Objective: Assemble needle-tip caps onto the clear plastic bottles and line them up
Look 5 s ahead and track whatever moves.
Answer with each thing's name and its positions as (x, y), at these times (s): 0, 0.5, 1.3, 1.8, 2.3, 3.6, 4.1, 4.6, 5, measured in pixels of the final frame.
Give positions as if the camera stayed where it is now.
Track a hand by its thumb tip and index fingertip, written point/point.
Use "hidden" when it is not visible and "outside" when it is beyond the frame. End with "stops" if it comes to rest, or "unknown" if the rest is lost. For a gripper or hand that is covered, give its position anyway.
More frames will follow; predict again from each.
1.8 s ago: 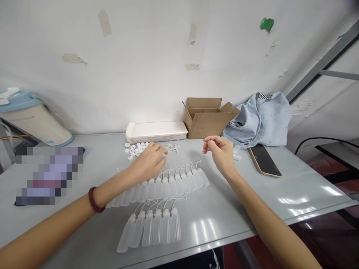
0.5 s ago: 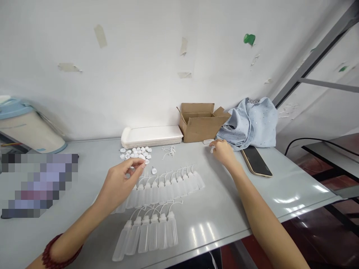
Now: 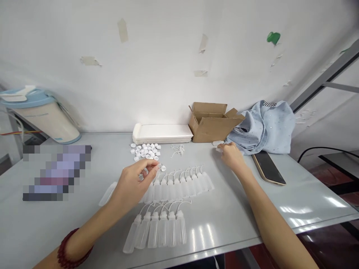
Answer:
clear plastic bottle: hidden (189, 164) (176, 181) (176, 181) (178, 184) (187, 220) (194, 230) (191, 230) (191, 226)
white needle-tip cap: (159, 165) (168, 173) (168, 175) (168, 176) (176, 180) (186, 202) (187, 205) (187, 208) (188, 211)
left hand: (158, 166)/(159, 168) (166, 174)/(167, 174) (167, 173)/(169, 177) (166, 175)/(170, 181) (172, 181)/(180, 180) (198, 232)/(194, 206) (197, 247)/(194, 221) (192, 239)/(192, 222) (188, 213)/(184, 204)
right hand: (225, 154)/(217, 149) (190, 166)/(184, 159) (180, 185)/(168, 177) (180, 187)/(168, 176) (177, 190)/(178, 183) (187, 208)/(187, 207) (200, 223)/(209, 225) (198, 226)/(199, 228) (207, 193)/(205, 200)

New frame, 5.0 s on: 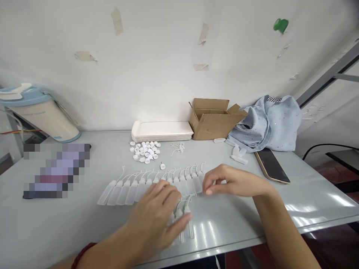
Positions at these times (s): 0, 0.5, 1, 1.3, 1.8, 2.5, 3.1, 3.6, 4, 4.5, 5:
clear plastic bottle: (219, 140) (219, 140) (219, 140) (217, 142) (217, 144) (179, 180) (180, 182) (184, 180) (186, 186) (195, 220) (198, 226)
white needle-tip cap: hidden hidden hidden (184, 146) (171, 153) (171, 179) (173, 180) (182, 170) (182, 174) (195, 203) (195, 205)
left hand: (187, 212)/(183, 203) (169, 154)/(170, 155) (188, 148)/(189, 142) (189, 146)/(189, 142) (173, 154)/(173, 156) (170, 177)/(173, 180) (176, 183)/(178, 181) (176, 189)/(177, 173) (182, 196)/(185, 176) (196, 233)/(202, 210) (201, 238)/(202, 219)
right hand: (207, 193)/(205, 199) (232, 157)/(228, 155) (228, 147)/(220, 139) (223, 148)/(215, 139) (220, 148)/(216, 149) (184, 184)/(173, 178) (186, 185)/(172, 178) (184, 180)/(182, 171) (185, 180)/(186, 179) unknown

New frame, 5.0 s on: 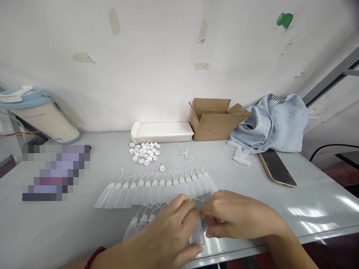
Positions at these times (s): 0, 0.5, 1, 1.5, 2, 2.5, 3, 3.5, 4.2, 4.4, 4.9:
clear plastic bottle: (242, 161) (242, 161) (242, 161) (242, 161) (235, 161) (174, 201) (176, 195) (179, 187) (181, 188) (181, 190) (182, 194)
white needle-tip cap: hidden hidden hidden (190, 154) (179, 146) (176, 182) (177, 185) (180, 177) (181, 175) (182, 176) (181, 179)
left hand: (202, 245)/(202, 225) (198, 247)/(198, 226) (193, 217)/(193, 204) (189, 157)/(190, 159) (180, 146)/(181, 148) (169, 182)/(174, 185) (170, 187)/(178, 187) (172, 193)/(181, 179) (172, 193)/(183, 180) (175, 195)/(182, 178) (181, 201)/(186, 180)
right hand: (210, 235)/(214, 234) (207, 233)/(209, 230) (210, 221)/(219, 228) (247, 162)/(243, 158) (235, 163)/(230, 161) (180, 207)/(174, 194) (182, 199)/(176, 188) (185, 191)/(177, 175) (185, 187)/(180, 175) (187, 188)/(180, 176) (186, 189)/(174, 179)

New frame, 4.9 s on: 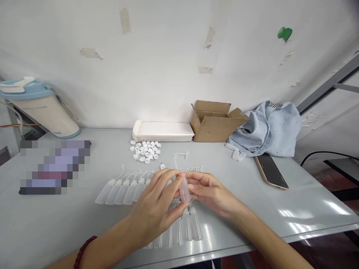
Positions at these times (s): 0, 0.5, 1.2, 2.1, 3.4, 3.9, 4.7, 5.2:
clear plastic bottle: (185, 191) (186, 199) (189, 201) (206, 226) stops
clear plastic bottle: (241, 156) (241, 156) (241, 156) (241, 156) (241, 156) (243, 158) (187, 184) (183, 185)
white needle-tip cap: (182, 177) (185, 183) (188, 184) hidden (201, 210) stops
white needle-tip cap: hidden hidden hidden hidden (166, 173) (166, 166) (178, 183) (176, 182)
left hand: (182, 198)/(188, 178) (187, 205)/(189, 185) (188, 210)/(195, 189) (211, 237)/(208, 226) (164, 172)/(167, 178) (168, 166)/(168, 169) (176, 182)/(176, 186) (175, 179)/(177, 187)
right hand: (188, 187)/(176, 177) (185, 195)/(173, 192) (201, 168)/(196, 171) (216, 154)/(213, 160) (245, 154)/(243, 152) (248, 163)/(241, 156) (186, 188)/(180, 180) (184, 191)/(178, 180)

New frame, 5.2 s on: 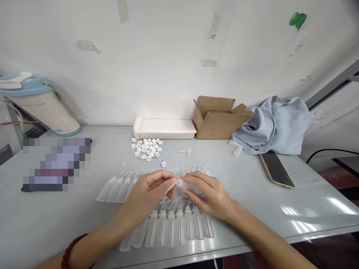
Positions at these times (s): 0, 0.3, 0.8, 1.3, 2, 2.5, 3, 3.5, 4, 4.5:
clear plastic bottle: (186, 184) (185, 184) (185, 187) (187, 195) (188, 197) (191, 198) (223, 228) (222, 229) (219, 229) (219, 226)
white needle-tip cap: (178, 181) (177, 181) (179, 183) (183, 184) (186, 182) (190, 181) hidden hidden hidden hidden
left hand: (177, 178)/(179, 185) (178, 177)/(183, 184) (179, 179)/(183, 183) (178, 184)/(180, 187) (184, 200)/(188, 185) (187, 196)/(192, 184) (230, 247)/(222, 215) (227, 244)/(215, 221) (223, 241)/(216, 222) (218, 237)/(215, 214)
right hand: (187, 190)/(180, 179) (187, 192)/(178, 179) (186, 196)/(177, 179) (190, 195)/(180, 185) (194, 196)/(179, 182) (189, 195)/(183, 184) (224, 217)/(227, 226) (230, 217)/(226, 224) (228, 220)/(228, 227) (226, 220)/(227, 225)

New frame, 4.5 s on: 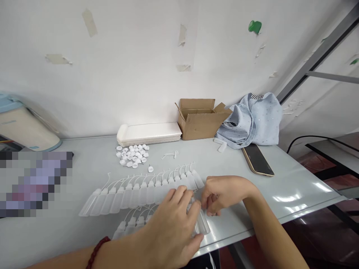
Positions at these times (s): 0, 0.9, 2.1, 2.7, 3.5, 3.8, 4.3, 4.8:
clear plastic bottle: (222, 147) (222, 148) (178, 181) (173, 187) (173, 186) (173, 186) (175, 190) (171, 198)
white needle-tip cap: (174, 155) (177, 157) (159, 180) (165, 182) (169, 182) (169, 180) (171, 181) (172, 183)
left hand: (202, 233)/(199, 212) (173, 157)/(170, 163) (156, 182)/(156, 186) (157, 189)/(168, 186) (157, 194)/(168, 187) (159, 197)/(171, 189) (167, 203)/(173, 184) (164, 201)/(173, 186)
right hand: (210, 215)/(211, 221) (229, 150)/(219, 142) (175, 186)/(178, 181) (169, 195)/(167, 182) (170, 192)/(167, 180) (172, 188)/(166, 179) (174, 181)/(166, 178) (173, 189)/(164, 181)

